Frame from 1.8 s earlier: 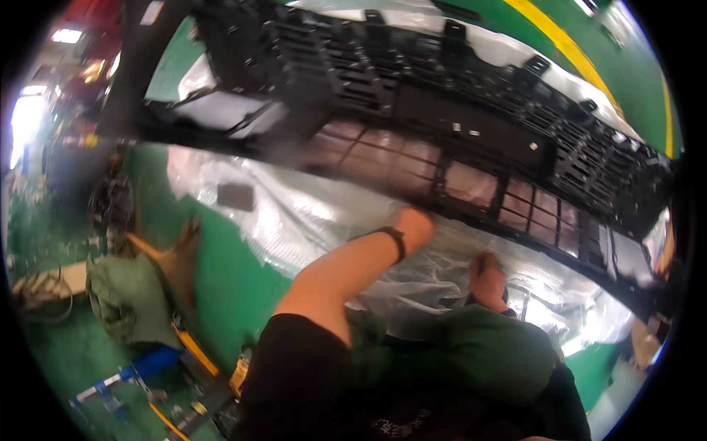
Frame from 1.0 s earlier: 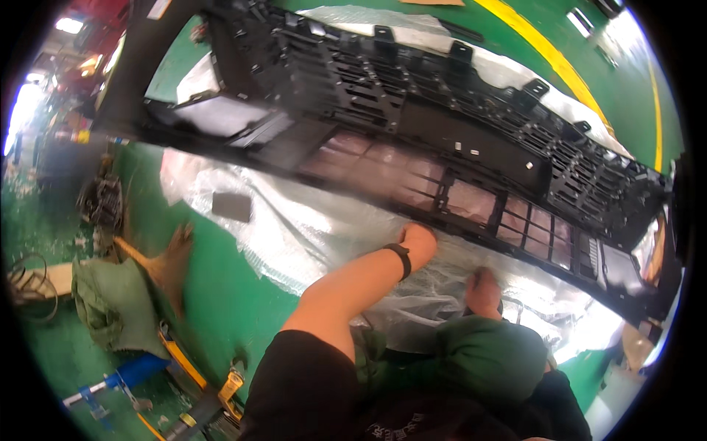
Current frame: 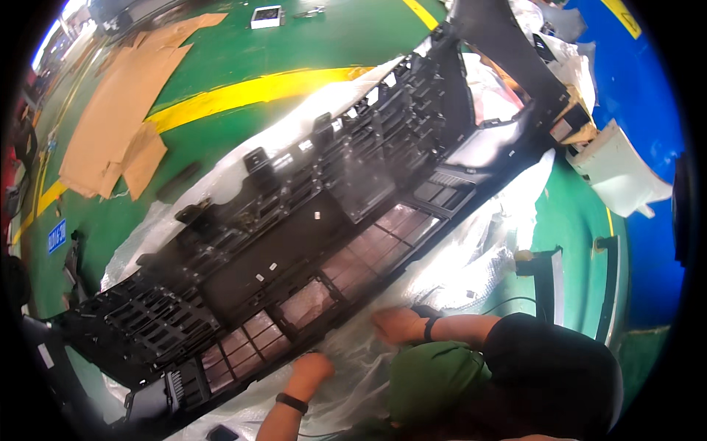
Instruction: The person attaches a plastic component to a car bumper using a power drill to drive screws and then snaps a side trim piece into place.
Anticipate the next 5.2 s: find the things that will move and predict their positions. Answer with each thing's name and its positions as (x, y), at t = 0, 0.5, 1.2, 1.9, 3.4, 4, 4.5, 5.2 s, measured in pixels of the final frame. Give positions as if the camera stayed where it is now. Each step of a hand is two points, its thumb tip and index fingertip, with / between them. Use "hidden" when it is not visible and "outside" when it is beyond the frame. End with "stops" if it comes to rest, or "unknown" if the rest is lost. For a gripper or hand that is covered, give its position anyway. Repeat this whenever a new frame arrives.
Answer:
left hand: (324, 360)/(317, 356) (290, 413)/(280, 399) unknown
right hand: (378, 330)/(377, 321) (404, 301)/(401, 300) unknown

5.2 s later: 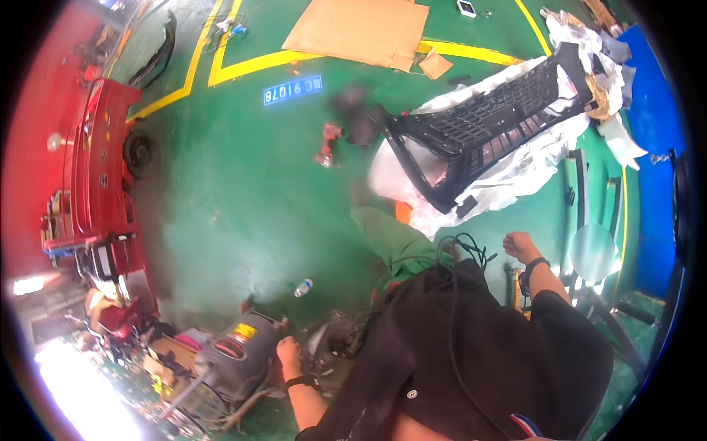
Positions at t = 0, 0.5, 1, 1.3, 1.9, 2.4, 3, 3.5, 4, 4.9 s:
red and grey cordless drill: (327, 144) (327, 144) (327, 144) (327, 144) (331, 161) (329, 157) (327, 160) (326, 172) (332, 191) (362, 359)
black plastic cover panel: (349, 103) (349, 103) (349, 103) (349, 103) (349, 103) (349, 103) (348, 112) (330, 101) (295, 88) (404, 136)
left hand: (292, 337)/(295, 339) (250, 256)/(251, 260) (271, 125)/(271, 133) (304, 108)/(304, 116) (334, 133)/(336, 132) (338, 110)/(337, 106) (334, 112)/(333, 112) (314, 104)/(318, 101) (271, 90)/(278, 87) (369, 121)/(378, 116)
right hand: (508, 234)/(505, 236) (418, 136)/(417, 142) (335, 142)/(333, 149) (327, 156)/(322, 156) (335, 166)/(329, 161) (336, 163)/(333, 160) (333, 165)/(331, 162) (333, 171)/(331, 168) (332, 191)/(330, 192) (364, 352)/(363, 352)

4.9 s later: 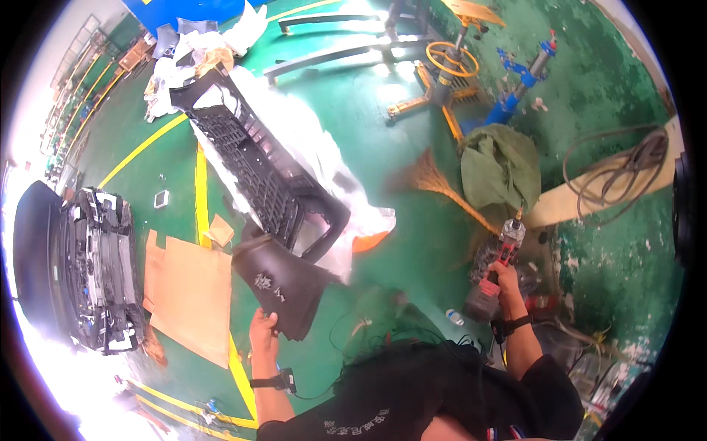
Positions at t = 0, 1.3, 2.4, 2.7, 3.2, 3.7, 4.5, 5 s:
red and grey cordless drill: (497, 268) (402, 27) (280, 48) (278, 75) (284, 105) (287, 113) stops
black plastic cover panel: (282, 284) (309, 110) (275, 102) (288, 117) (292, 137) stops
left hand: (276, 313)/(270, 305) (313, 141)/(308, 139) (287, 121)/(283, 122) (298, 134)/(295, 136) (300, 152)/(297, 154) (296, 142)/(292, 144) (297, 142)/(296, 142) (281, 148)/(279, 147)
right hand: (492, 265)/(492, 266) (405, 35)/(406, 35) (283, 50)/(282, 51) (282, 74)/(280, 76) (286, 104)/(284, 107) (290, 111)/(286, 113) stops

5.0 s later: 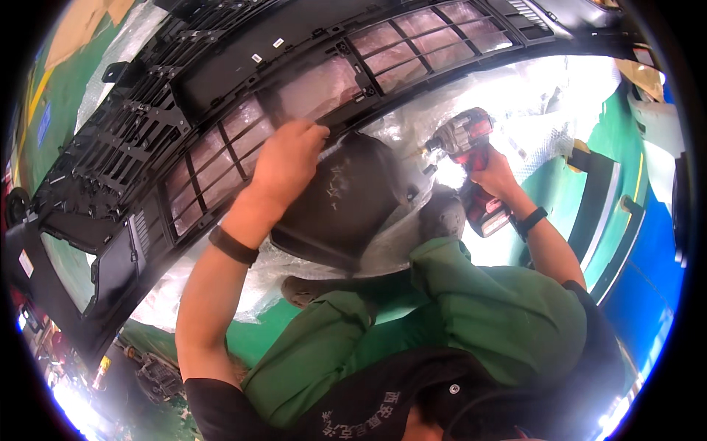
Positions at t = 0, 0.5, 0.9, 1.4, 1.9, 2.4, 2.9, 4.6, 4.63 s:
red and grey cordless drill: (473, 163) (472, 163) (473, 160) (474, 160) (475, 160) (474, 157) (500, 148) (429, 124) (430, 124)
left hand: (320, 142)/(324, 132) (320, 140)/(326, 133) (325, 136)/(325, 135) (326, 128)/(327, 122) (319, 132)/(330, 127) (322, 134)/(329, 126) (324, 132)/(332, 130) (303, 142)/(312, 121) (304, 142)/(312, 120)
right hand: (472, 174)/(479, 158) (472, 173)/(480, 157) (473, 172)/(480, 155) (474, 171)/(481, 154) (478, 174)/(477, 161) (472, 172)/(473, 166) (495, 179)/(486, 157) (435, 151)/(433, 142) (436, 151)/(433, 142)

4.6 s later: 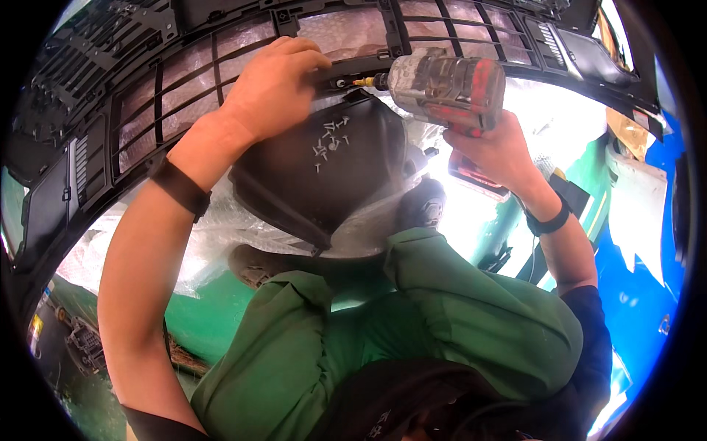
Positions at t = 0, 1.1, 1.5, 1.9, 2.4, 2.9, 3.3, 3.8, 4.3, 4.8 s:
red and grey cordless drill: (451, 105) (421, 69) (419, 56) (408, 51) (399, 50) (395, 59) (457, 76) (498, 159) (473, 160) (480, 162)
left hand: (305, 85)/(325, 63) (293, 57)/(313, 33) (297, 56)/(315, 33) (296, 54)/(314, 29) (293, 57)/(313, 30) (288, 56)/(313, 27) (315, 85)/(317, 66) (315, 174)/(327, 168) (299, 153)/(301, 140) (125, 196)/(127, 191)
right hand: (451, 133)/(448, 124) (466, 96)/(460, 86) (458, 95)/(450, 81) (455, 90)/(451, 80) (453, 84)/(445, 71) (453, 84)/(444, 73) (467, 118)/(454, 98) (496, 179)/(485, 161) (474, 170)/(465, 165) (484, 169)/(474, 164)

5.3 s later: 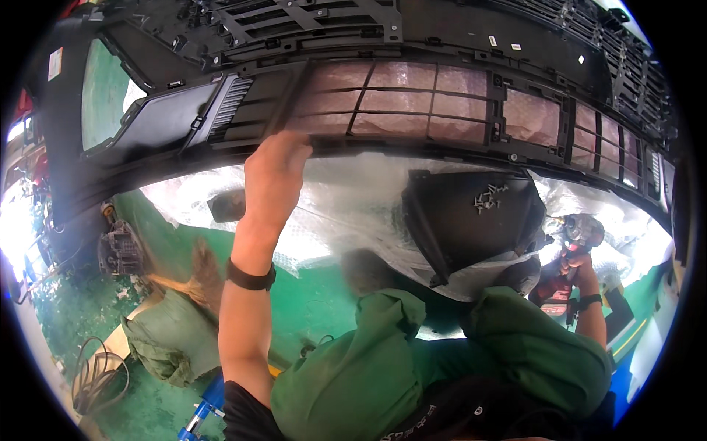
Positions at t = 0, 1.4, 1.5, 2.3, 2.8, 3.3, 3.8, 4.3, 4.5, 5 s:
left hand: (304, 147)/(300, 137) (300, 145)/(287, 144) (301, 145)/(286, 144) (299, 148)/(294, 151) (309, 147)/(300, 149) (309, 147)/(300, 150) (302, 148)/(292, 151) (302, 147)/(296, 147) stops

